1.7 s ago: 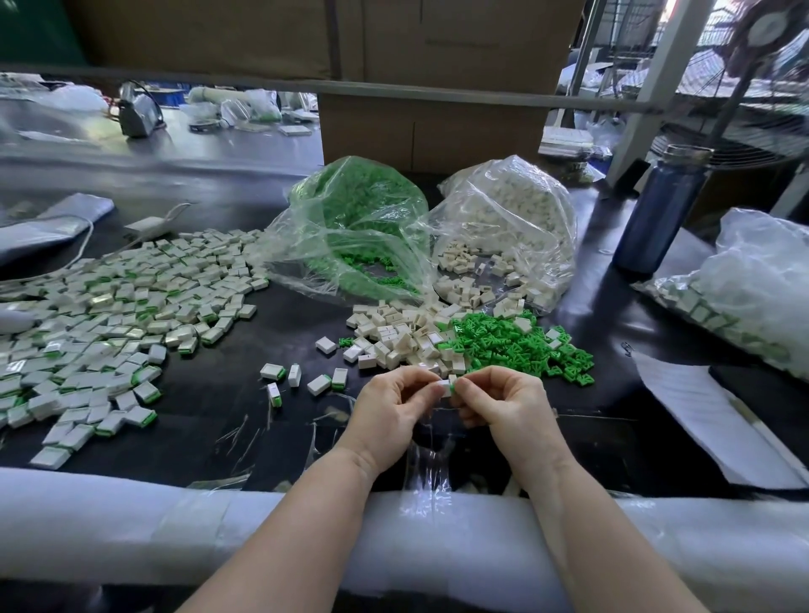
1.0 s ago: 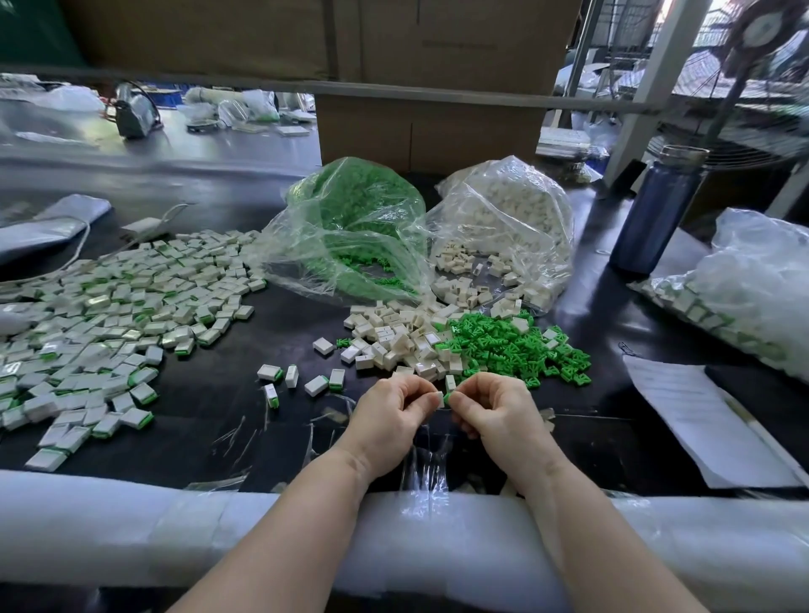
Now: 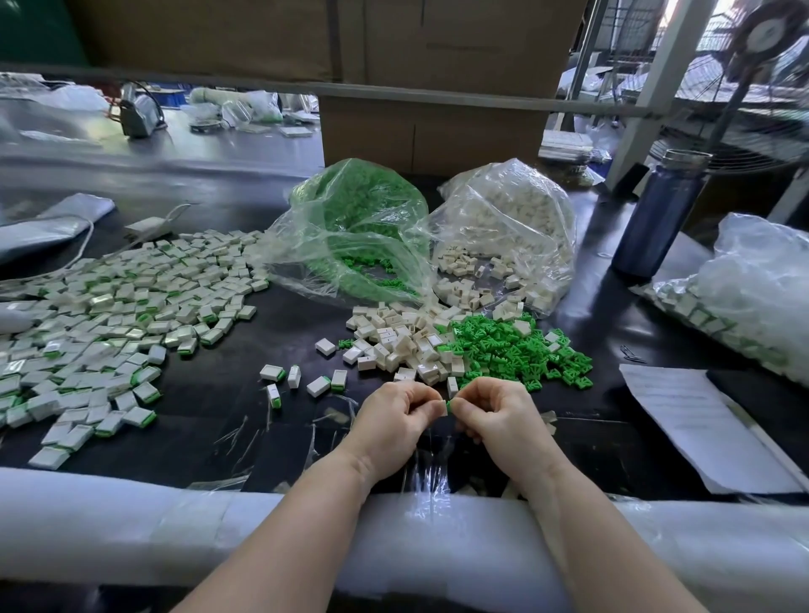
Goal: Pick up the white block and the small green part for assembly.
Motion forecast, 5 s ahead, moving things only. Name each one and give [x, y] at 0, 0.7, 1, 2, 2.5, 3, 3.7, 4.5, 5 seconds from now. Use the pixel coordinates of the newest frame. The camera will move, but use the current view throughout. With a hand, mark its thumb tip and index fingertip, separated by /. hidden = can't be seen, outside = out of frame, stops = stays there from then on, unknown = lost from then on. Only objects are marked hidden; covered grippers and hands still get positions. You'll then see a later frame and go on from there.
white plastic block: [442, 406] [443, 394] [434, 397] [437, 401] hidden hidden hidden [430, 386] [399, 388]
small green part: [447, 406] [443, 399] [442, 396] hidden hidden hidden hidden [438, 385] hidden
left hand: [445, 399]/[451, 405] [456, 394]/[461, 391] [451, 403]/[454, 401] [456, 412]/[466, 404] [461, 416]/[466, 409] [464, 417]/[466, 410] [455, 400]/[460, 391] [439, 390]/[443, 381] [364, 373]/[355, 358]
right hand: [446, 400]/[450, 413] [444, 390]/[451, 401] [440, 395]/[447, 402] [440, 399]/[427, 405] [439, 401]/[430, 409] [439, 401]/[433, 410] [446, 379]/[428, 395] [453, 380]/[458, 385] [490, 371]/[492, 378]

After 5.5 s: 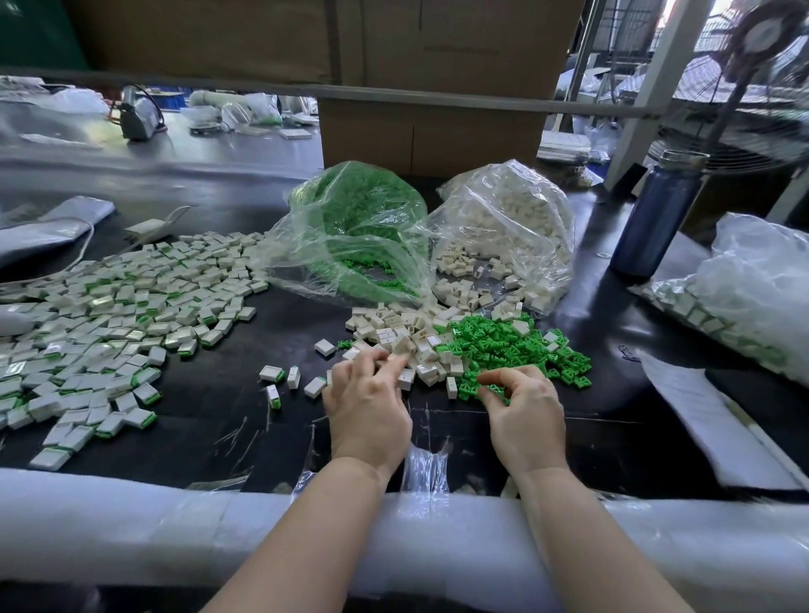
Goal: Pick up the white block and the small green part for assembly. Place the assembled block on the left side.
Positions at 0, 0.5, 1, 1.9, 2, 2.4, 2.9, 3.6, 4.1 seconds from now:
white plastic block: [368, 390] [339, 392] stops
white plastic block: [406, 378] [430, 394] [428, 389] [437, 392] [439, 395] [440, 407] [443, 413] [439, 393] [440, 392]
small green part: hidden [488, 395] [475, 394] [446, 392] [447, 395] [447, 407] [449, 413] [451, 392] [447, 392]
left hand: [391, 377]/[405, 342] [427, 386]/[430, 367] [431, 388]/[449, 375] [439, 388]/[445, 390] [440, 391]/[445, 394] [441, 401]/[450, 402] [443, 407]/[453, 409] [445, 402]/[452, 383] [440, 387]/[445, 392]
right hand: [480, 382]/[476, 374] [472, 388]/[476, 374] [466, 378]/[457, 368] [447, 392]/[440, 389] [447, 394]/[445, 385] [443, 405]/[448, 399] [442, 413]/[450, 405] [449, 389]/[449, 388] [444, 387]/[444, 396]

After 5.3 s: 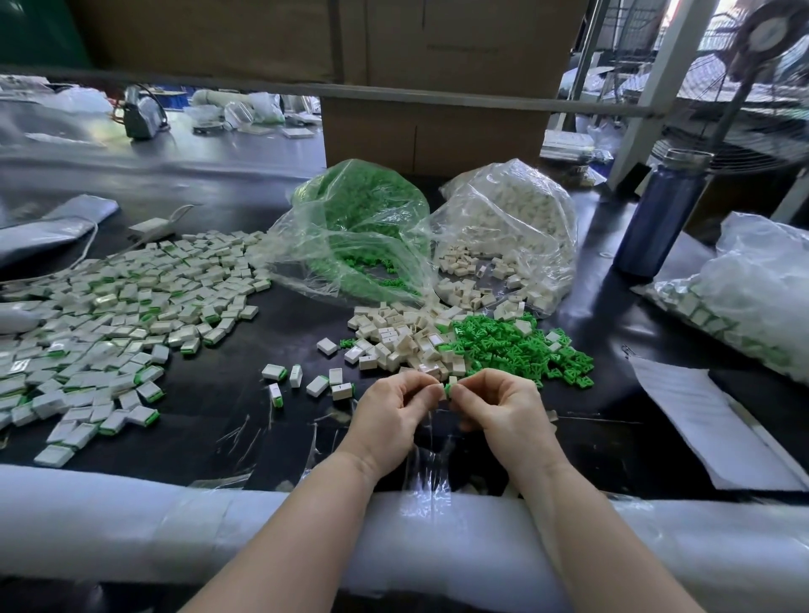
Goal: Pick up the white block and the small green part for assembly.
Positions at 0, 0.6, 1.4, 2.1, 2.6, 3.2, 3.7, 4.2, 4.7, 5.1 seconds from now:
white plastic block: [441, 392] [445, 407] [444, 397] [444, 400] [443, 405] [445, 408] [444, 398] [444, 390] [444, 402] [442, 398]
small green part: [447, 389] [450, 405] [450, 402] [449, 399] [448, 405] [448, 408] [448, 398] [449, 386] [447, 401] [445, 397]
left hand: [441, 384]/[447, 391] [446, 398]/[450, 402] [458, 406]/[451, 384] [445, 395]/[449, 392] [445, 399]/[448, 400] [446, 404]/[449, 405] [445, 398]/[448, 397] [441, 383]/[447, 390] [445, 403]/[450, 403] [447, 400]/[453, 401]
right hand: [445, 389]/[447, 395] [445, 403]/[451, 415] [452, 390]/[450, 388] [445, 393]/[446, 406] [445, 398]/[449, 412] [445, 401]/[449, 414] [443, 392]/[447, 407] [449, 388]/[447, 388] [445, 398]/[447, 407] [443, 398]/[443, 406]

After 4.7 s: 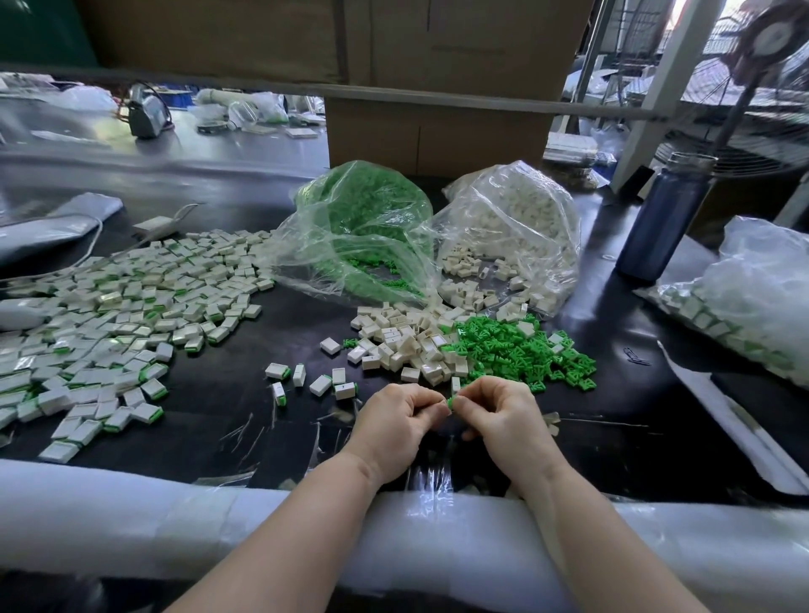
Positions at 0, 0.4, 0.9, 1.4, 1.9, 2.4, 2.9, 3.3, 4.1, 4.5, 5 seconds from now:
left hand: [448, 404]/[452, 404] [450, 401]/[455, 402] [446, 394]/[455, 390] [459, 403]/[462, 390] [457, 403]/[461, 390] [457, 412]/[466, 402] [462, 418]/[469, 407] [460, 420]/[465, 410] [460, 419]/[466, 410] [465, 420]/[469, 410] [465, 414]/[469, 404]
right hand: [448, 399]/[449, 408] [445, 399]/[446, 407] [449, 384]/[446, 387] [440, 385]/[434, 401] [439, 388]/[430, 396] [440, 395]/[427, 403] stops

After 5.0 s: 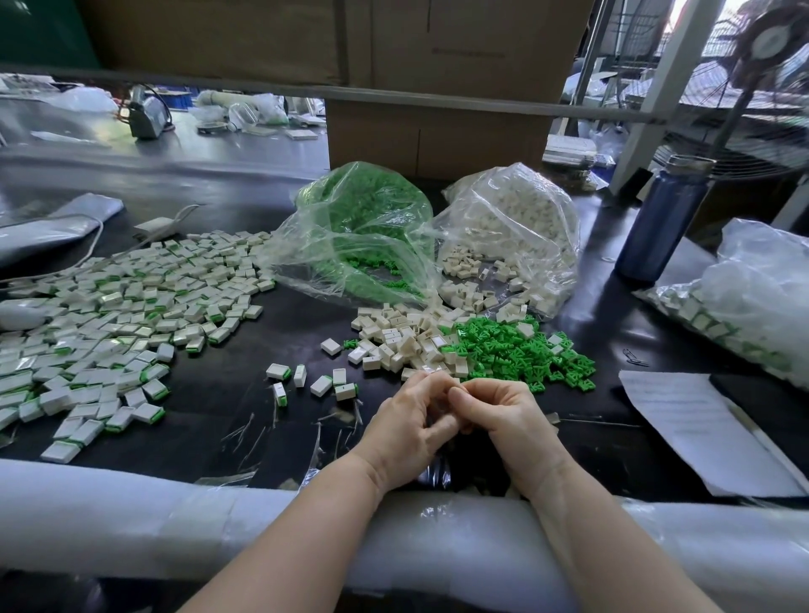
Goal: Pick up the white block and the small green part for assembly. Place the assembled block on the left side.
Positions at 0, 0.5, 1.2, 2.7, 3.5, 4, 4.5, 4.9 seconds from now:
white plastic block: hidden [438, 392] hidden [331, 371] stops
small green part: hidden hidden hidden hidden [488, 400] [451, 390] [448, 394] [449, 399]
left hand: [466, 415]/[470, 405] [451, 396]/[454, 385] [380, 370]/[394, 354] [435, 389]/[435, 377] [442, 394]/[446, 381] [443, 398]/[440, 384] [446, 397]/[448, 388] [445, 397]/[453, 389]
right hand: [444, 394]/[433, 404] [447, 393]/[450, 392] [495, 381]/[492, 382] [499, 389]/[489, 381] [482, 390]/[484, 389] [452, 389]/[445, 384] [449, 396]/[448, 393] [451, 398]/[448, 397]

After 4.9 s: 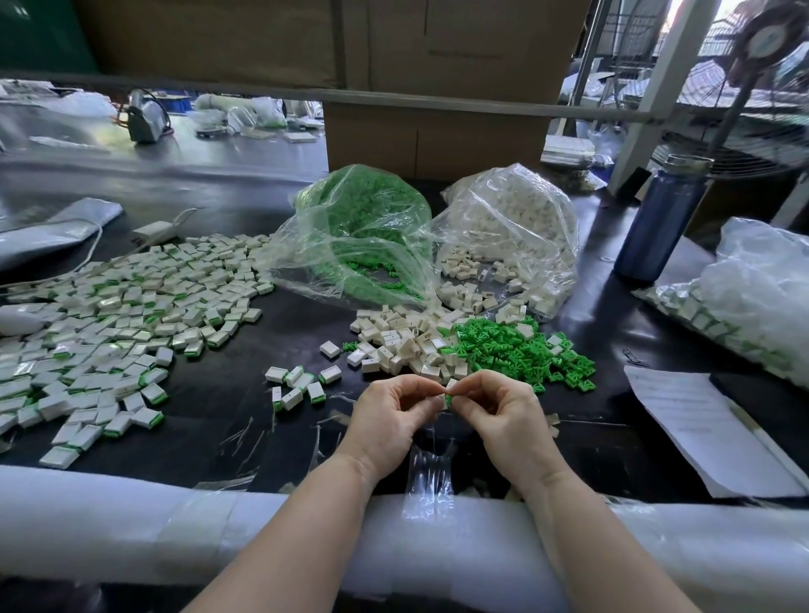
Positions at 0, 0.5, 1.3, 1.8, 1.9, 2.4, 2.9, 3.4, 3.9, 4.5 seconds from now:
small green part: [447, 401] [448, 406] [447, 392] [448, 391] [449, 391] [449, 391] [446, 396] [443, 400] [523, 406] [605, 411]
right hand: [449, 400]/[446, 399] [446, 407]/[447, 405] [448, 393]/[445, 389] [449, 392]/[448, 389] [450, 391]/[449, 388] [451, 392]/[449, 387] [443, 399]/[441, 395] [445, 399]/[443, 396] [511, 377]/[510, 378] [622, 404]/[611, 397]

